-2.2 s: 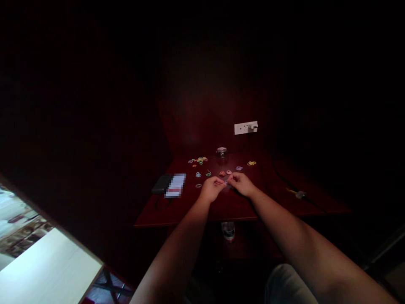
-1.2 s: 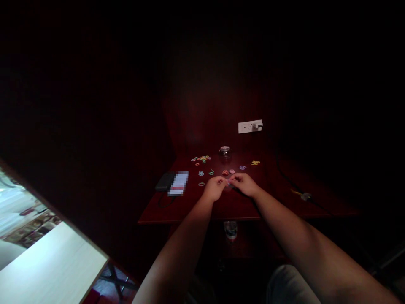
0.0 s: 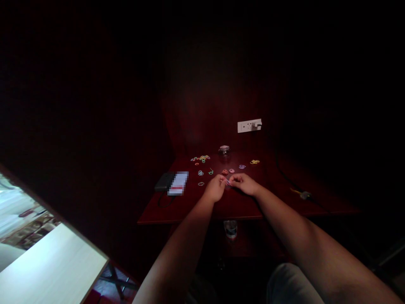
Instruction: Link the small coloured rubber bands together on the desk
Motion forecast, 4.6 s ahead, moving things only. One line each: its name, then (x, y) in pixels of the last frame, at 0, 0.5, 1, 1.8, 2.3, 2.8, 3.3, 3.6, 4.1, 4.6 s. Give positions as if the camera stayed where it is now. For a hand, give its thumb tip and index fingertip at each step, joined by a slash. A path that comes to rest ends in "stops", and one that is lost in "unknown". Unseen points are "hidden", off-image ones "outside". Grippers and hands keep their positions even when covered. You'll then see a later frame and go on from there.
left hand: (225, 181)/(226, 182) (226, 179)/(227, 179) (224, 177)/(224, 178) (227, 174)/(223, 186) (228, 172)/(223, 184) (224, 168)/(225, 182) (218, 166)/(223, 182) (217, 167)/(227, 181) (228, 179)/(230, 181) (229, 177)/(229, 176)
right hand: (228, 183)/(230, 185) (231, 187)/(234, 188) (231, 185)/(234, 189) (232, 182)/(238, 187) (229, 176)/(236, 182) unknown

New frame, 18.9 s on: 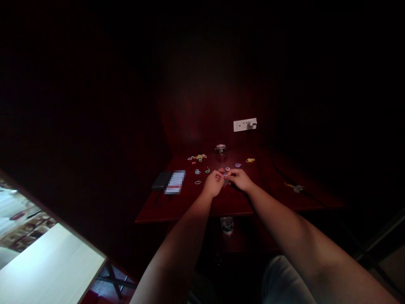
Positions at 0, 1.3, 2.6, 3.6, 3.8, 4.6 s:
left hand: (224, 178)/(223, 177) (221, 179)/(223, 183) (224, 178)/(223, 186) (222, 172)/(221, 177) stops

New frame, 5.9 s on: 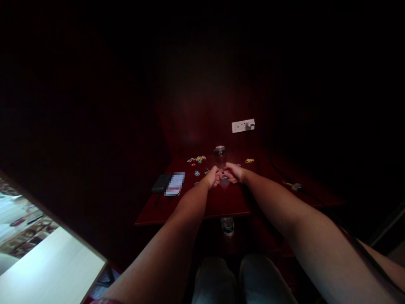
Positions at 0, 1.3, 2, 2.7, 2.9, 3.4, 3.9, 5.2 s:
left hand: (219, 169)/(220, 176) (225, 175)/(225, 176) (225, 176)/(224, 176) (224, 177)/(224, 178) (224, 177)/(224, 177) (224, 176)/(224, 176) (223, 173)/(223, 173) (221, 169)/(221, 172)
right hand: (224, 168)/(227, 174) (226, 176)/(227, 176) (224, 174)/(227, 176) (224, 175)/(226, 176) (224, 176)/(226, 177) (224, 176)/(225, 177) (223, 175)/(224, 176) (223, 170)/(221, 169)

